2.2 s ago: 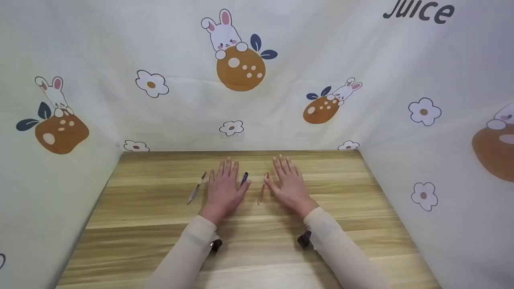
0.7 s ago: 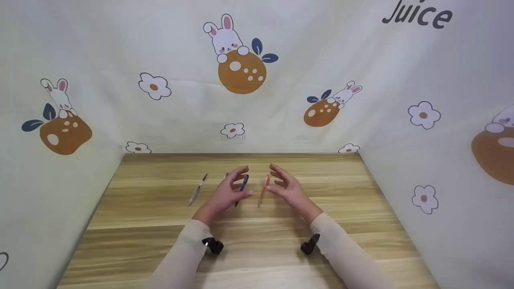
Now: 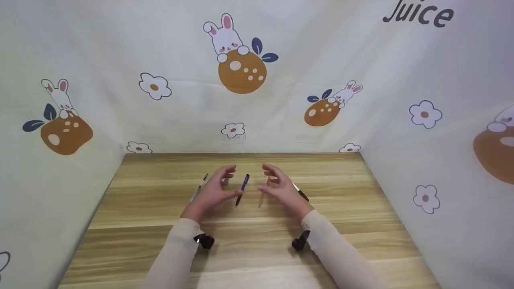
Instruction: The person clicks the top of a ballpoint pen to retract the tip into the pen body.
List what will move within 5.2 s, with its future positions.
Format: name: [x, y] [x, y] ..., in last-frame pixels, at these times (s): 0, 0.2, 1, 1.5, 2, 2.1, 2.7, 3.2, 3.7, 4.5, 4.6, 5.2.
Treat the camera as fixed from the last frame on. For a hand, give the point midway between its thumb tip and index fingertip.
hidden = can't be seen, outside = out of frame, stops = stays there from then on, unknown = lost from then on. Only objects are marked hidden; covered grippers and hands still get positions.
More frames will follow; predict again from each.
clear pen with black ink: [198, 189] [198, 189] [198, 189] [198, 189] [198, 189] [198, 189] [198, 189] [199, 187] [199, 187] [205, 185] [205, 184] [210, 181]
left hand: [236, 181] [228, 181] [210, 183] [201, 184] [196, 186] [195, 186] [195, 190] [195, 192] [194, 193] [199, 190] [200, 189] [205, 188]
right hand: [257, 178] [253, 178] [235, 177] [224, 177] [215, 179] [214, 179] [208, 180] [207, 182] [207, 181] [210, 178] [211, 177] [216, 171]

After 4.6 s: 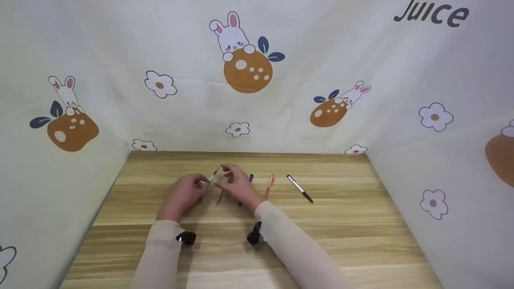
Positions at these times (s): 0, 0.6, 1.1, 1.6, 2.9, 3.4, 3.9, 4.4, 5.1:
clear pen with black ink: [209, 183] [213, 181] [219, 181] [222, 181] [240, 180] [249, 184] [258, 188] [265, 192] [266, 192]
left hand: [203, 188] [209, 187] [213, 188] [216, 188] [236, 189] [246, 194] [255, 198] [263, 201] [264, 202]
right hand: [215, 176] [220, 171] [223, 171] [226, 170] [239, 167] [246, 170] [254, 174] [261, 177] [261, 178]

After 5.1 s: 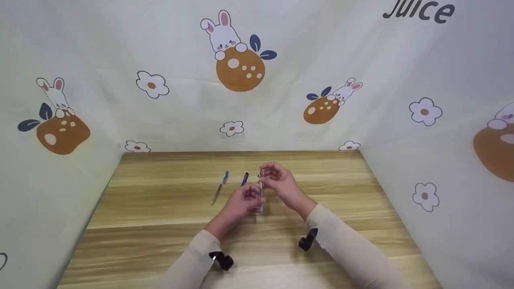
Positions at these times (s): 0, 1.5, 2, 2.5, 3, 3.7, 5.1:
clear pen with black ink: [261, 190] [249, 187] [238, 182] [230, 180] [222, 180] [210, 179] [193, 177]
left hand: [259, 200] [246, 196] [232, 192] [223, 191] [217, 190] [205, 187] [186, 185]
right hand: [256, 176] [248, 174] [238, 171] [232, 170] [225, 170] [214, 169] [213, 170]

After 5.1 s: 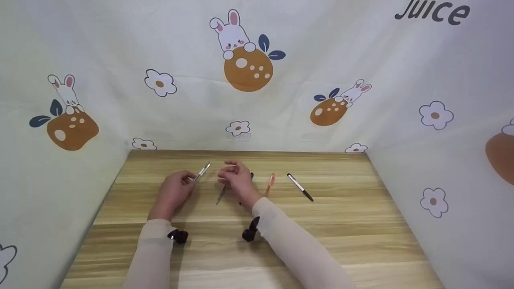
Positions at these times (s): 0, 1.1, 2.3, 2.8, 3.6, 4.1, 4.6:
clear pen with black ink: [198, 176] [180, 176] [173, 172] stops
left hand: [192, 183] [175, 181] [165, 177] [164, 179] [169, 177] [182, 179] [204, 183]
right hand: [219, 169] [230, 184] [234, 191] [235, 191] [237, 189] [245, 190] [253, 194]

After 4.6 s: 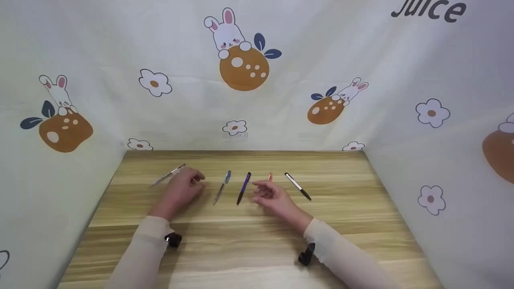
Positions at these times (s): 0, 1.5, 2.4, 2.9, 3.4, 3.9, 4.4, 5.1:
clear pen with light blue top: [222, 187] [222, 187] [222, 187] [224, 186] [224, 185] [225, 181] [228, 180] [232, 180]
left hand: [201, 184] [217, 194] [218, 195] [219, 192] [220, 191] [223, 186] [227, 184] [229, 184]
right hand: [251, 194] [245, 182] [234, 168] [234, 167] stops

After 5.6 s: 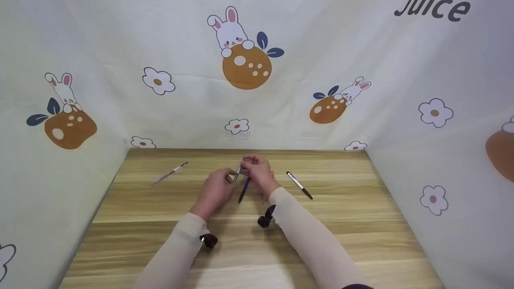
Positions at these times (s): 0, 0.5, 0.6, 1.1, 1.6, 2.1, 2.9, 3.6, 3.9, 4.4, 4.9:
clear pen with light blue top: [236, 177] [243, 179] [245, 179] [253, 182] [260, 184] [262, 185] [266, 187] [265, 186] [263, 185] [254, 183] [238, 181]
left hand: [233, 182] [240, 183] [242, 184] [250, 188] [258, 191] [262, 193] [265, 194] [263, 194] [262, 194] [252, 192] [236, 189]
right hand: [238, 162] [243, 162] [244, 162] [251, 165] [256, 167] [257, 167] [261, 169] [260, 169] [258, 169] [251, 167] [237, 165]

